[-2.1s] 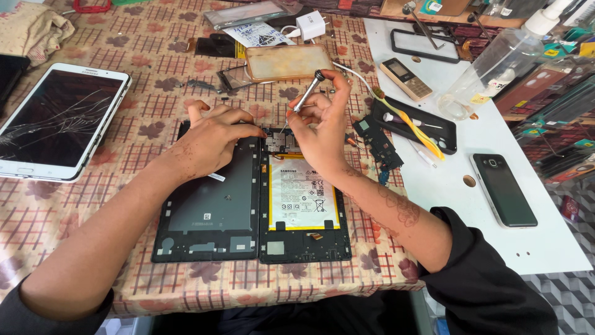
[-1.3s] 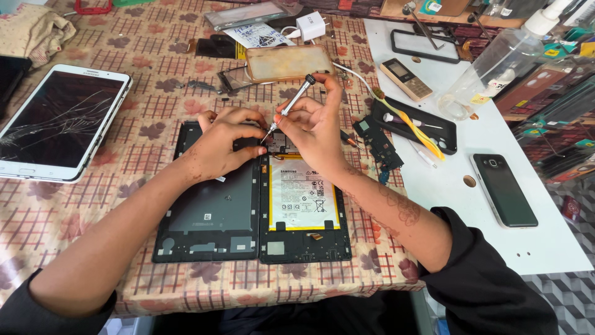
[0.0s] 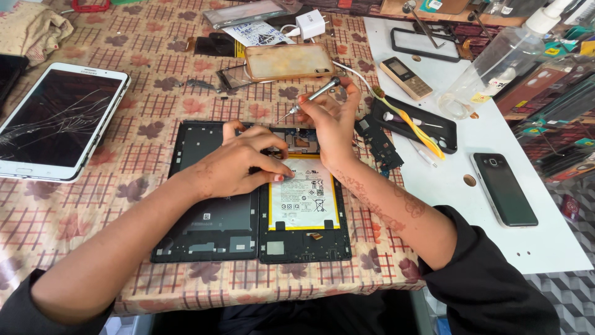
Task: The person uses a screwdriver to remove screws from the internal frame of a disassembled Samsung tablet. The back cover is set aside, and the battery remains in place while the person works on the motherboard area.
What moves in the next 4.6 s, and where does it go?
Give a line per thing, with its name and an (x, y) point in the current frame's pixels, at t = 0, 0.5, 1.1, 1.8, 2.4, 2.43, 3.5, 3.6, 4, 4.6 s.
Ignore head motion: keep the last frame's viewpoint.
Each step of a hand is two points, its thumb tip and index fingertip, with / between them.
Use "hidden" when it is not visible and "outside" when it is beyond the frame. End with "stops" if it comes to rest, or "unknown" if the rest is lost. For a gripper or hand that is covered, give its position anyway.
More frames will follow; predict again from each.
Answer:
silver precision screwdriver: (311, 98) (290, 118) (282, 137) (285, 132) (296, 106) stops
left hand: (275, 182)/(286, 177) (261, 168)/(265, 148) (262, 175)/(269, 158) (263, 175)/(269, 159) (261, 173)/(263, 166) stops
right hand: (303, 102)/(334, 79) (291, 127)/(295, 85) (284, 149)/(281, 99) (287, 144)/(284, 95) (294, 107)/(320, 81) (293, 107)/(320, 81) (290, 110)/(317, 86) stops

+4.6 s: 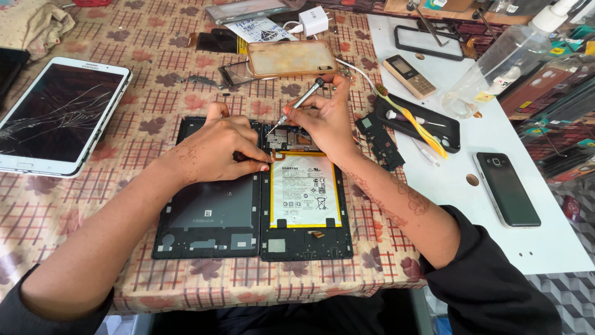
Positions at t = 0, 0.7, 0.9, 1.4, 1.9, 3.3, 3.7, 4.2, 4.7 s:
silver precision screwdriver: (296, 105) (295, 104) (293, 104) (293, 104) (285, 109) (277, 111) stops
left hand: (262, 173)/(264, 165) (259, 171)/(256, 158) (257, 163)/(250, 148) (256, 163)/(256, 150) (258, 165)/(259, 151) (257, 166)/(257, 155) (257, 166)/(254, 156) (256, 160)/(255, 141) (252, 173)/(264, 144)
right hand: (290, 109)/(319, 82) (286, 110)/(318, 77) (284, 112)/(317, 77) (284, 115)/(315, 81) (278, 122)/(301, 88) (270, 130)/(292, 86) (269, 130)/(290, 85) (278, 117)/(295, 83) (275, 118)/(289, 81)

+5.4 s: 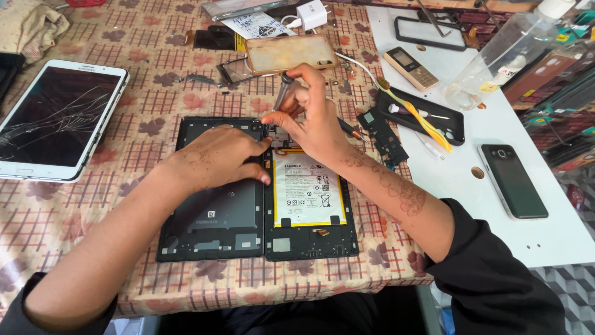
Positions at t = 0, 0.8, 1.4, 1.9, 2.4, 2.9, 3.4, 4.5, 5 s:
silver precision screwdriver: (278, 102) (274, 107) (270, 104) (264, 114) (274, 110) (283, 102) (282, 106) (278, 100) (277, 101)
left hand: (266, 182)/(265, 151) (259, 140)/(265, 124) (257, 135)/(259, 118) (255, 137)/(261, 125) (240, 145)/(244, 136) (240, 145)/(246, 137) (275, 165)/(278, 161) (231, 141)/(261, 139) (230, 141)/(262, 139)
right hand: (270, 114)/(291, 70) (272, 116)/(284, 79) (263, 121)/(275, 75) (261, 128)/(268, 94) (268, 123)/(284, 86) (277, 113)/(298, 76) (277, 117)/(296, 84) (274, 111)/(289, 71) (271, 116)/(292, 74)

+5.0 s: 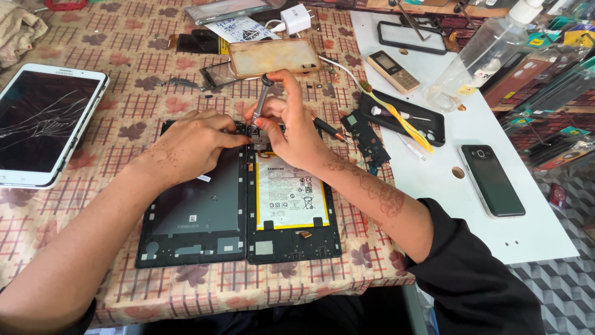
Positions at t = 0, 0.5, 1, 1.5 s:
silver precision screwdriver: (259, 104) (261, 104) (274, 107) (261, 125)
right hand: (255, 119)/(274, 78) (254, 118)/(275, 76) (265, 112)/(287, 65) (256, 140)/(259, 82)

